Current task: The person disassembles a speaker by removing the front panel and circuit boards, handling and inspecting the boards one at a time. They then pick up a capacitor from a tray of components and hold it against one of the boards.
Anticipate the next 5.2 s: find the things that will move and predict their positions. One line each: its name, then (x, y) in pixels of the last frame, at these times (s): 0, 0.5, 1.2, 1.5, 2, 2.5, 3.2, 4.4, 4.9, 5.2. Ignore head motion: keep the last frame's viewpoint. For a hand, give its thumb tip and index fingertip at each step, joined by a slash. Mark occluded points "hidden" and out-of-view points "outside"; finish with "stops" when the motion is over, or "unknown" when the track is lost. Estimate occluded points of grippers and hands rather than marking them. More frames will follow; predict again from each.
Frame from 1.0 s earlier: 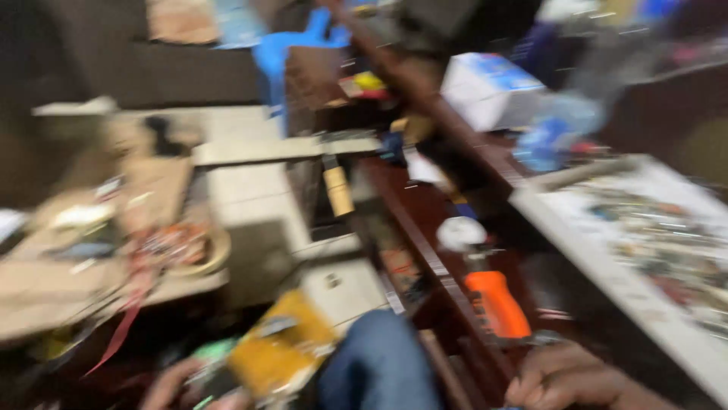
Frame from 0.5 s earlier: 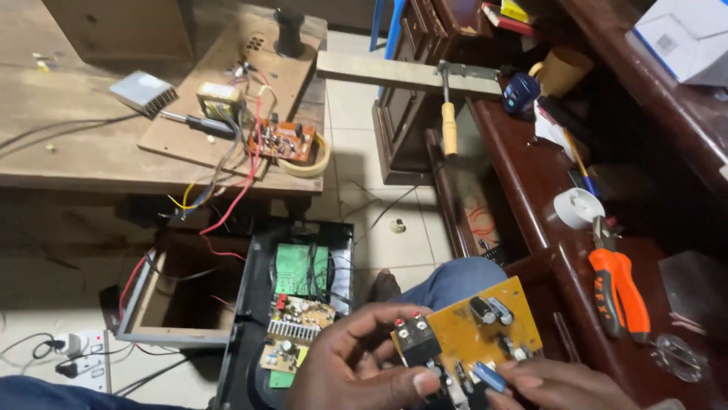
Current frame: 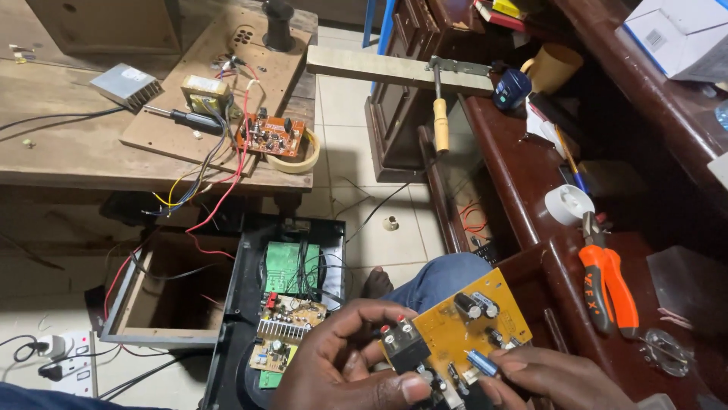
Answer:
yellow circuit board: (460, 339) (447, 361) (442, 382) (444, 382) (433, 382) (432, 380) (434, 386) (427, 380) stops
small blue capacitor: (482, 363) (493, 363) (480, 362) (483, 361) (483, 371) (485, 368) (491, 369) (497, 356) (496, 353) (490, 349)
left hand: (411, 384)/(406, 320) (413, 397)/(411, 329) (428, 409)/(423, 347) outside/(424, 347) (430, 409)/(424, 346) (427, 402)/(422, 340) (426, 396)/(429, 341) (387, 361)/(416, 331) stops
right hand: (494, 393)/(505, 384) (508, 397)/(521, 374) (506, 402)/(500, 380) (503, 397)/(502, 379) (502, 403)/(496, 381) (501, 398)/(497, 377) (499, 403)/(501, 370) (503, 373)/(516, 344) (506, 372)/(512, 343) (500, 368)/(500, 340)

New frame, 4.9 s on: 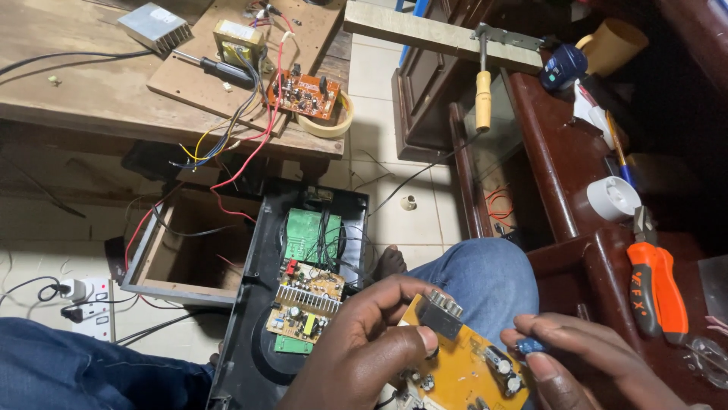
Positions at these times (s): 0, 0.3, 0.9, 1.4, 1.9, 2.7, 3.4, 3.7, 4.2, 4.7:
yellow circuit board: (460, 363) (459, 363) (463, 372) (465, 384) (469, 389) (470, 391) (469, 393) stops
left hand: (418, 339)/(448, 310) (416, 338)/(447, 312) (415, 342)/(452, 312) (416, 364)/(469, 329) (424, 381)/(480, 337) (437, 395)/(497, 348) (439, 396)/(503, 348) (442, 404)/(507, 355) (451, 406)/(508, 353) outside/(509, 358)
right hand: (539, 365)/(549, 336) (534, 360)/(536, 332) (535, 365)/(542, 338) (534, 373)/(548, 333) (543, 373)/(553, 330) (548, 380)/(542, 342) (564, 375)/(565, 333) (564, 372)/(558, 334) (557, 369)/(546, 339) (550, 374)/(548, 335)

